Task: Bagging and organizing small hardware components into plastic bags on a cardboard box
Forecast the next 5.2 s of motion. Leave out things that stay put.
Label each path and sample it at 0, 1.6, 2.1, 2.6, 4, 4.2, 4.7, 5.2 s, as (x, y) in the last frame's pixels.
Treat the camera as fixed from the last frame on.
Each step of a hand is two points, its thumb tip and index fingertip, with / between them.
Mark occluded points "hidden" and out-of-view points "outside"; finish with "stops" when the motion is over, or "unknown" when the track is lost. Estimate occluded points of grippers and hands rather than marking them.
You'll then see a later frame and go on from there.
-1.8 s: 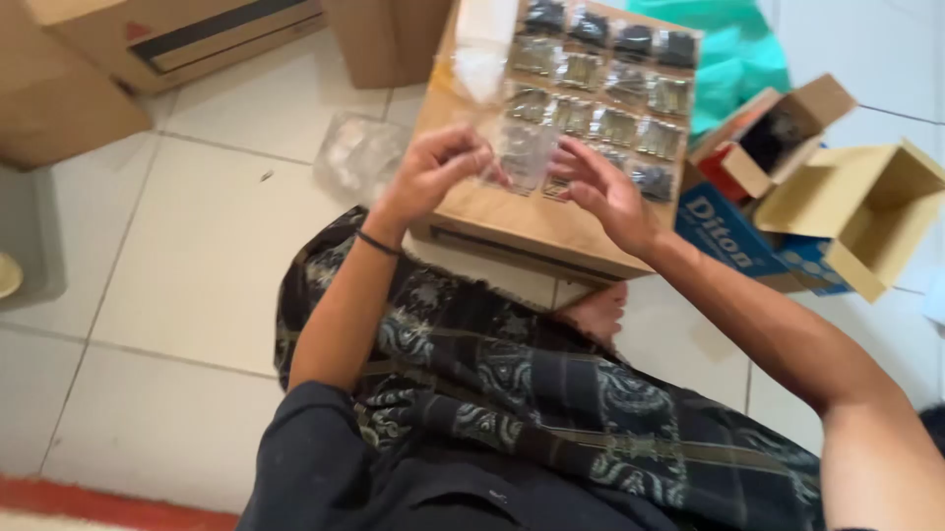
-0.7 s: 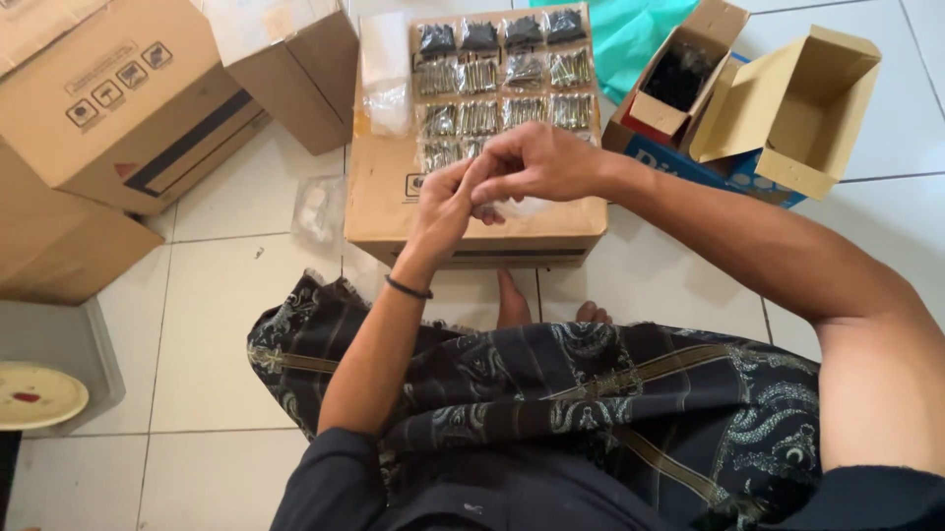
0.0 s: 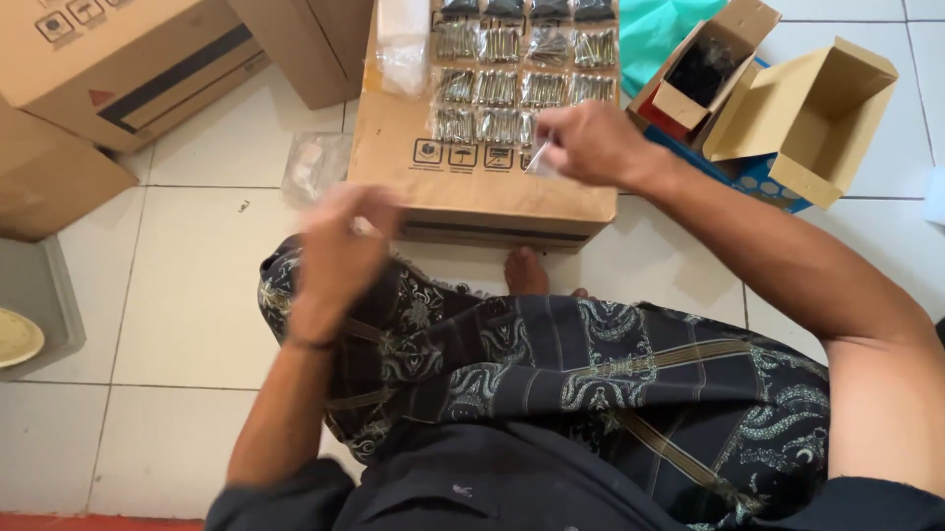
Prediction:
small clear plastic bag: (543, 156) (553, 167) (558, 153) (552, 140) (570, 138) (557, 142) (554, 136) (547, 141)
right hand: (545, 155)/(544, 148) (537, 155)/(540, 165) (533, 132)/(541, 146) (546, 121)/(535, 133) (588, 125)/(577, 124) (577, 132)/(567, 126) (558, 128)/(564, 108) (561, 137)/(557, 126)

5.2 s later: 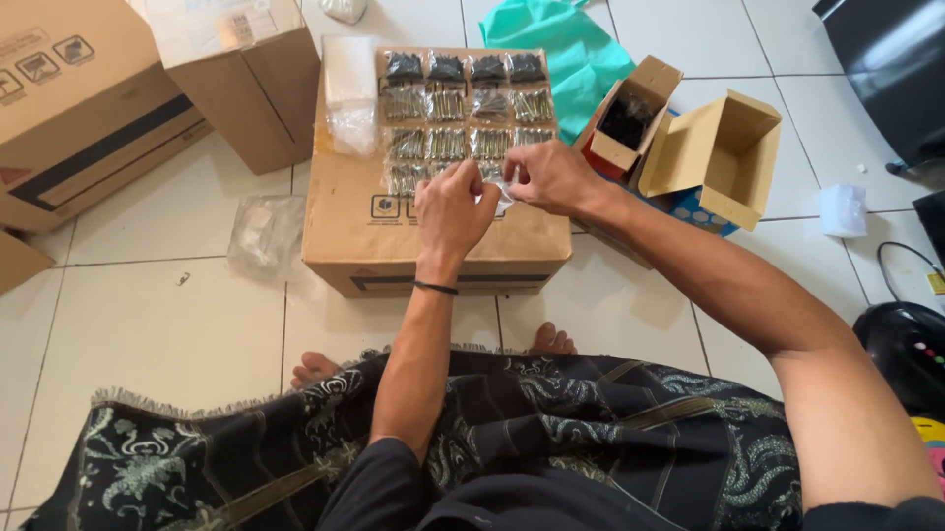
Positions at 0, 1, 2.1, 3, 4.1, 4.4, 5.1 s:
small clear plastic bag: (501, 195) (516, 206) (489, 196) (474, 193) (463, 193) (463, 195) (488, 183)
left hand: (487, 189)/(474, 196) (523, 220)/(513, 195) (482, 203)/(483, 171) (500, 202)/(475, 161) (502, 202)/(459, 150) (501, 203)/(462, 150) (481, 206)/(470, 169)
right hand: (512, 190)/(508, 180) (508, 230)/(515, 196) (632, 138)/(623, 139) (507, 158)/(506, 154) (468, 174)/(471, 172) (466, 184)/(462, 183) (571, 94)/(594, 80)

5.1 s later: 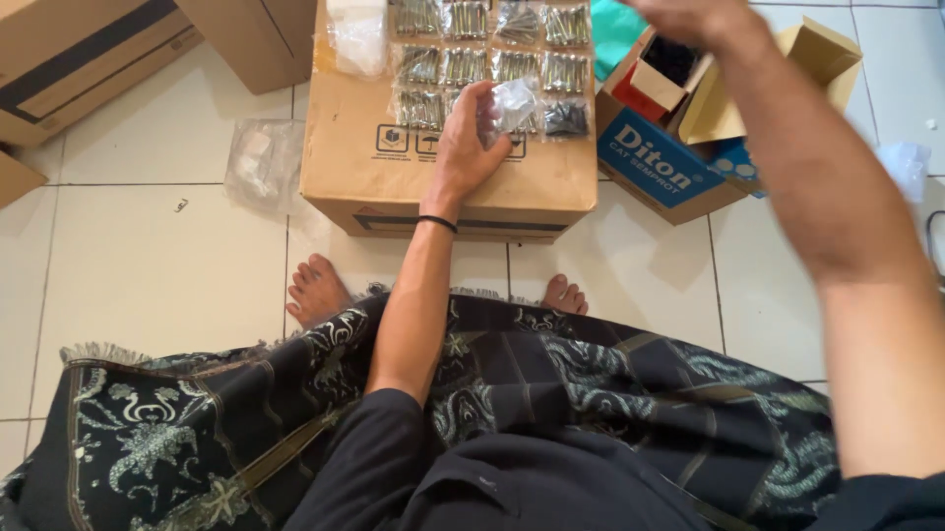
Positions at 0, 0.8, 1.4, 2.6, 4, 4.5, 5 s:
small black screw: hidden hidden hidden (519, 73) (512, 138) stops
left hand: (501, 132)/(491, 87) (504, 130)/(494, 93) (506, 130)/(496, 95) (515, 129)/(496, 94) (508, 124)/(508, 123) (506, 120)/(503, 121) (496, 119)/(499, 114)
right hand: outside (669, 54)/(655, 48) (668, 58)/(663, 47) (521, 71)/(521, 60) (552, 105)/(549, 94) (552, 68)/(555, 64) (610, 20)/(604, 25)

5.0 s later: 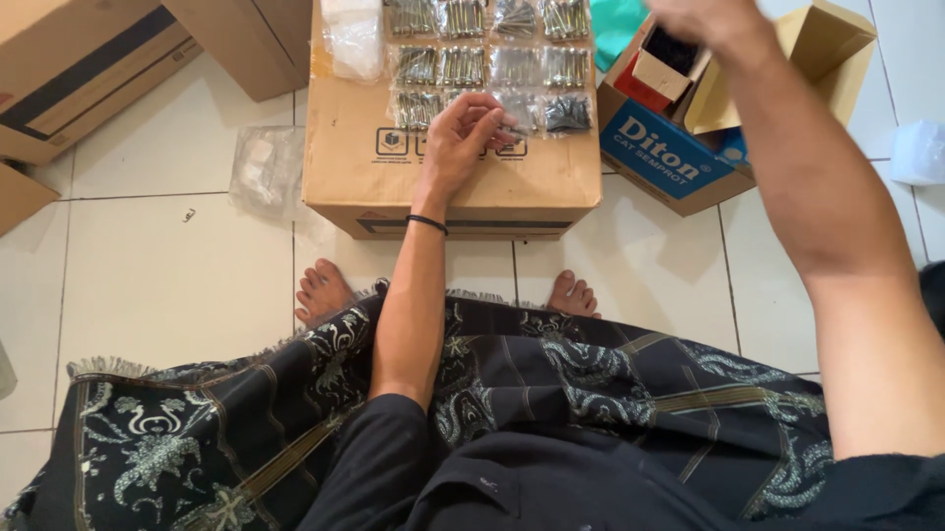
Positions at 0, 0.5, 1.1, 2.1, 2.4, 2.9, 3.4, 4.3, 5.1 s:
small clear plastic bag: (514, 112) (513, 113) (512, 113) (515, 99) (517, 101) (508, 88) (506, 96) (518, 102) (511, 106)
right hand: (611, 10)/(606, 15) (666, 57)/(664, 53) (691, 36)/(689, 31) (539, 59)/(540, 43) (544, 64)/(535, 55) (533, 72)/(533, 12) (516, 92)/(520, 77) (671, 57)/(666, 41) (667, 56)/(660, 33)

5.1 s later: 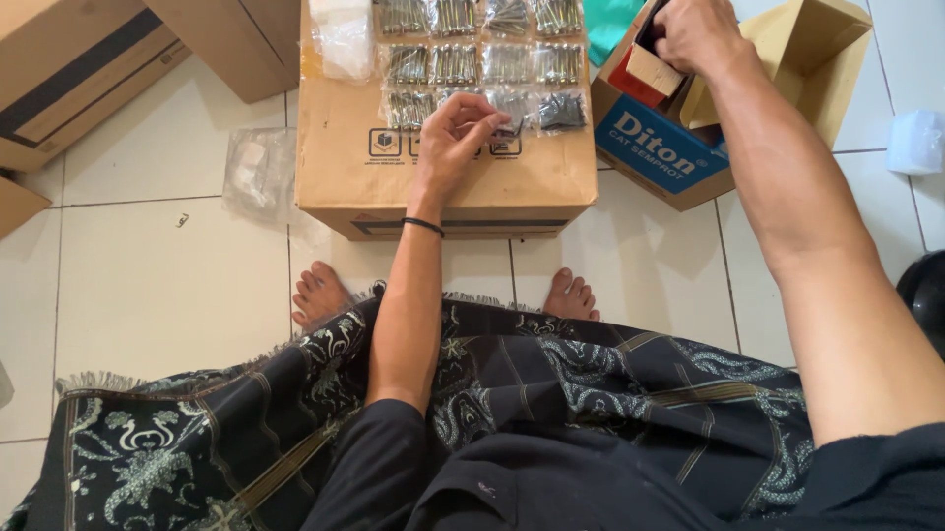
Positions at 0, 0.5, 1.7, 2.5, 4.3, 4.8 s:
left hand: (498, 122)/(494, 115) (499, 123)/(495, 115) (502, 119)/(499, 112) (504, 134)/(503, 116) (508, 136)/(505, 123) (515, 136)/(510, 125)

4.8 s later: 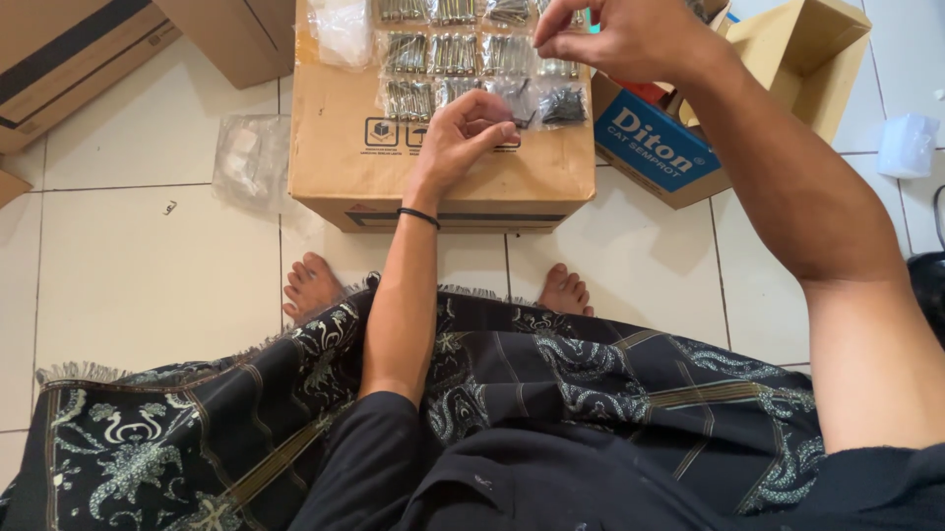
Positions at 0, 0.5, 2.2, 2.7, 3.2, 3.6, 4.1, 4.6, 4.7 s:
left hand: (514, 130)/(510, 118) (507, 132)/(504, 117) (516, 132)/(511, 113) (512, 132)/(509, 119) (510, 132)/(509, 109) (504, 119)/(505, 104) (495, 106)/(494, 96) (497, 110)/(490, 80) (502, 113)/(488, 75)

